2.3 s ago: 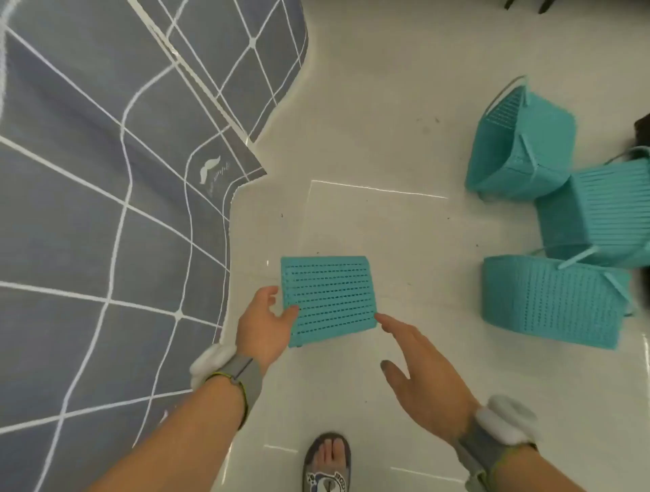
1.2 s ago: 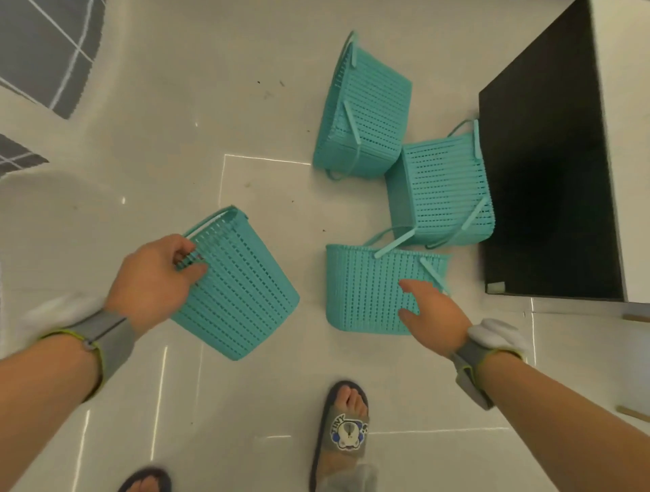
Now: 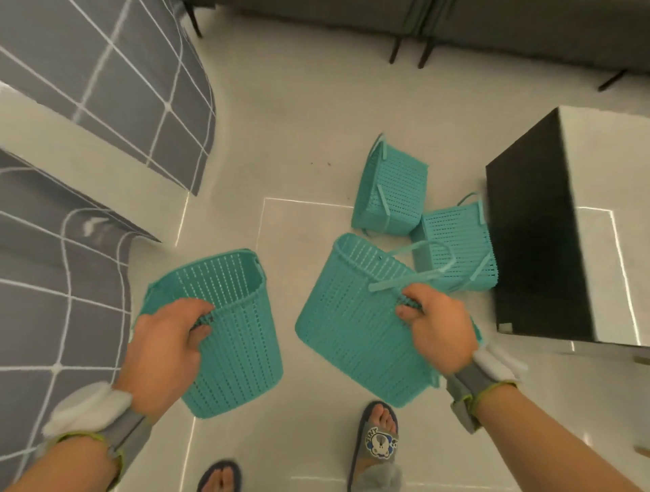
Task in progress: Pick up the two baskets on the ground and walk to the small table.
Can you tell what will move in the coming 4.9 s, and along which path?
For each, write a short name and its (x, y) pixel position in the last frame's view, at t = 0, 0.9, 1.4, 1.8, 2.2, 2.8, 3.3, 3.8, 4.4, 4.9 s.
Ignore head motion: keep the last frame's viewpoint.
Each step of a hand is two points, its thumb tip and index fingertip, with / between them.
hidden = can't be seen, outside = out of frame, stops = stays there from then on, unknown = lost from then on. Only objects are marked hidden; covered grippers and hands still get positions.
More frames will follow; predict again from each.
teal plastic basket: (218, 333) hidden hidden hidden hidden hidden hidden hidden outside outside
teal plastic basket: (381, 320) hidden hidden hidden hidden hidden hidden outside outside outside

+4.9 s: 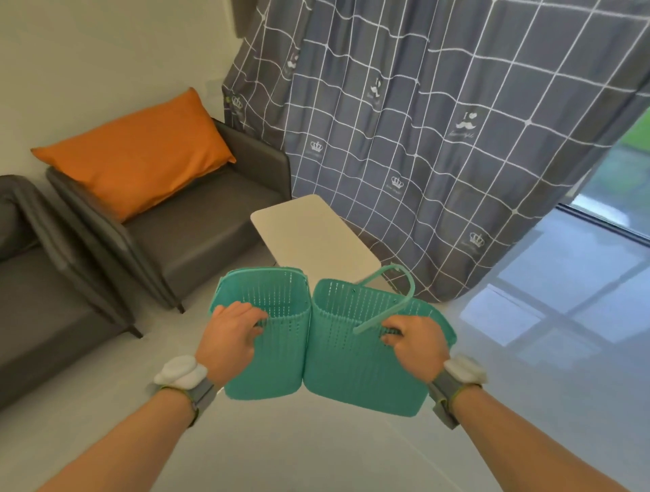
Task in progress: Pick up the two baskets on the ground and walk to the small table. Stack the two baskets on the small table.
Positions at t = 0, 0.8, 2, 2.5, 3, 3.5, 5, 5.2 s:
teal plastic basket: (264, 332) (316, 254) (264, 256) (257, 253) (282, 237) (308, 194) (343, 218) (343, 219)
teal plastic basket: (374, 346) (391, 245) (325, 227) (325, 246) (349, 256) stops
left hand: (255, 330)/(263, 322) (309, 253)/(312, 249) (258, 262)/(262, 255) (252, 258)/(255, 255) (277, 242)/(281, 239) (300, 182)/(303, 180) (329, 241)/(328, 235) (322, 243)/(310, 231)
right hand: (382, 335)/(378, 327) (393, 235)/(388, 233) (317, 250)/(308, 240) (349, 252)/(347, 254) (354, 244)/(351, 243) (332, 195)/(317, 183) (373, 221)/(363, 222) (375, 220)/(364, 217)

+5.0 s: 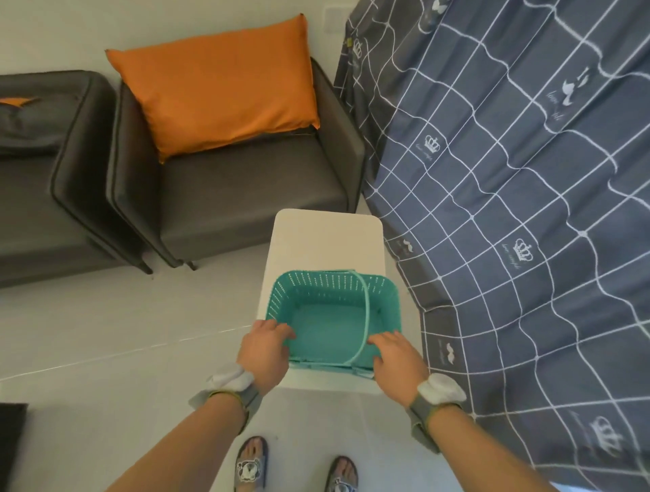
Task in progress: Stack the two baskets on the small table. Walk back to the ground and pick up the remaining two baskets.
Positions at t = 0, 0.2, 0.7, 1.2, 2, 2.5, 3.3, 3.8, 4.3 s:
left hand: (282, 348)/(293, 334) (277, 340)/(273, 308) (269, 335)/(268, 307) (281, 345)/(273, 312) (239, 342)/(241, 337) outside/(11, 462) unknown
right hand: (381, 355)/(368, 340) (384, 355)/(372, 335) (382, 353)/(388, 344) (387, 354)/(385, 331) (346, 350)/(333, 347) (207, 376)/(180, 379) unknown

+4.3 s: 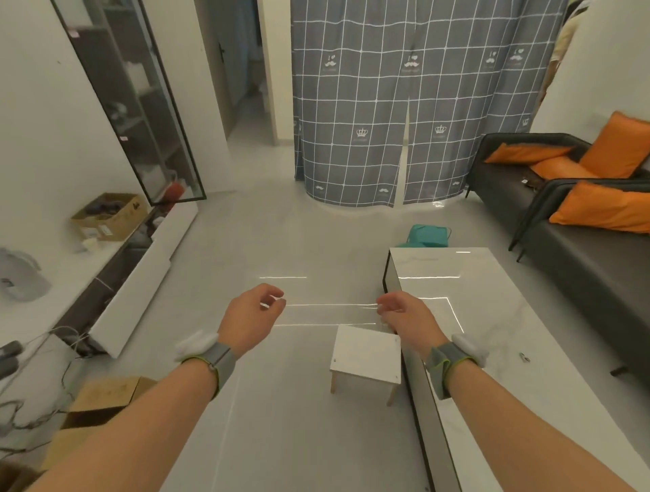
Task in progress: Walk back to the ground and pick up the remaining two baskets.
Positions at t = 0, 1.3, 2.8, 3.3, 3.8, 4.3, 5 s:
teal plastic basket: (429, 235) (429, 235) (429, 235) (429, 235) (429, 232) (426, 219) (436, 154)
teal plastic basket: (408, 244) (408, 244) (408, 244) (408, 244) (416, 253) (419, 242) (446, 172)
left hand: (283, 300)/(284, 297) (327, 155)/(329, 155) (429, 170)/(431, 172) (423, 213)/(425, 214) (422, 226)/(421, 225) (422, 216)/(425, 216) (434, 153)/(442, 154)
right hand: (387, 316)/(376, 303) (363, 182)/(362, 179) (424, 190)/(427, 191) (409, 236)/(414, 236) (411, 251)/(420, 255) (414, 237)/(416, 238) (445, 166)/(447, 168)

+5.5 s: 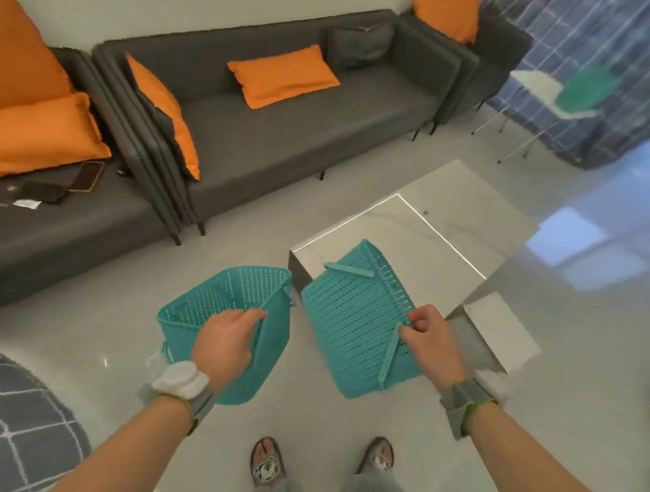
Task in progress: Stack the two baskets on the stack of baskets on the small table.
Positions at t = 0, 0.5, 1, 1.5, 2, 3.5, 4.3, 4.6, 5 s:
teal plastic basket: (230, 330) (501, 348) outside outside outside outside outside outside outside
teal plastic basket: (361, 321) (629, 412) outside outside outside outside outside outside (644, 42)
left hand: (246, 335)/(261, 315) (513, 363)/(530, 366) outside outside outside outside outside outside outside/(649, 59)
right hand: (400, 329)/(405, 323) outside outside outside outside outside outside outside outside

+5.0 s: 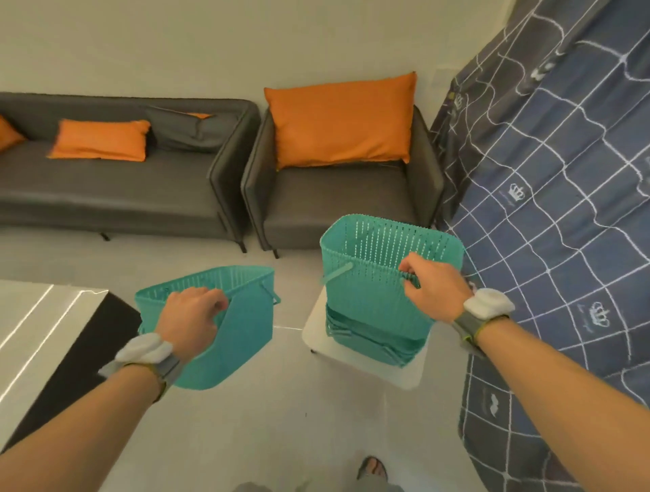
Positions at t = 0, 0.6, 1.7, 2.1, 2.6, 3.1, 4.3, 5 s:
teal plastic basket: (211, 323) (227, 331) (197, 275) (205, 277) (264, 255) (374, 236) (384, 293) (385, 295)
teal plastic basket: (388, 276) (387, 296) (387, 301) (378, 310) (378, 310) (378, 310) hidden hidden
left hand: (208, 316)/(221, 313) (223, 321)/(234, 321) (194, 274)/(202, 277) (203, 280)/(213, 283) (257, 259)/(267, 261) (338, 239)/(352, 253) (340, 294)/(330, 294) (334, 305)/(331, 298)
right hand: (407, 282)/(404, 272) (418, 355)/(409, 347) (345, 307)/(337, 318) (344, 329)/(346, 334) (407, 348)/(409, 344) (448, 251)/(442, 256) (429, 327)/(440, 327) (428, 328)/(445, 336)

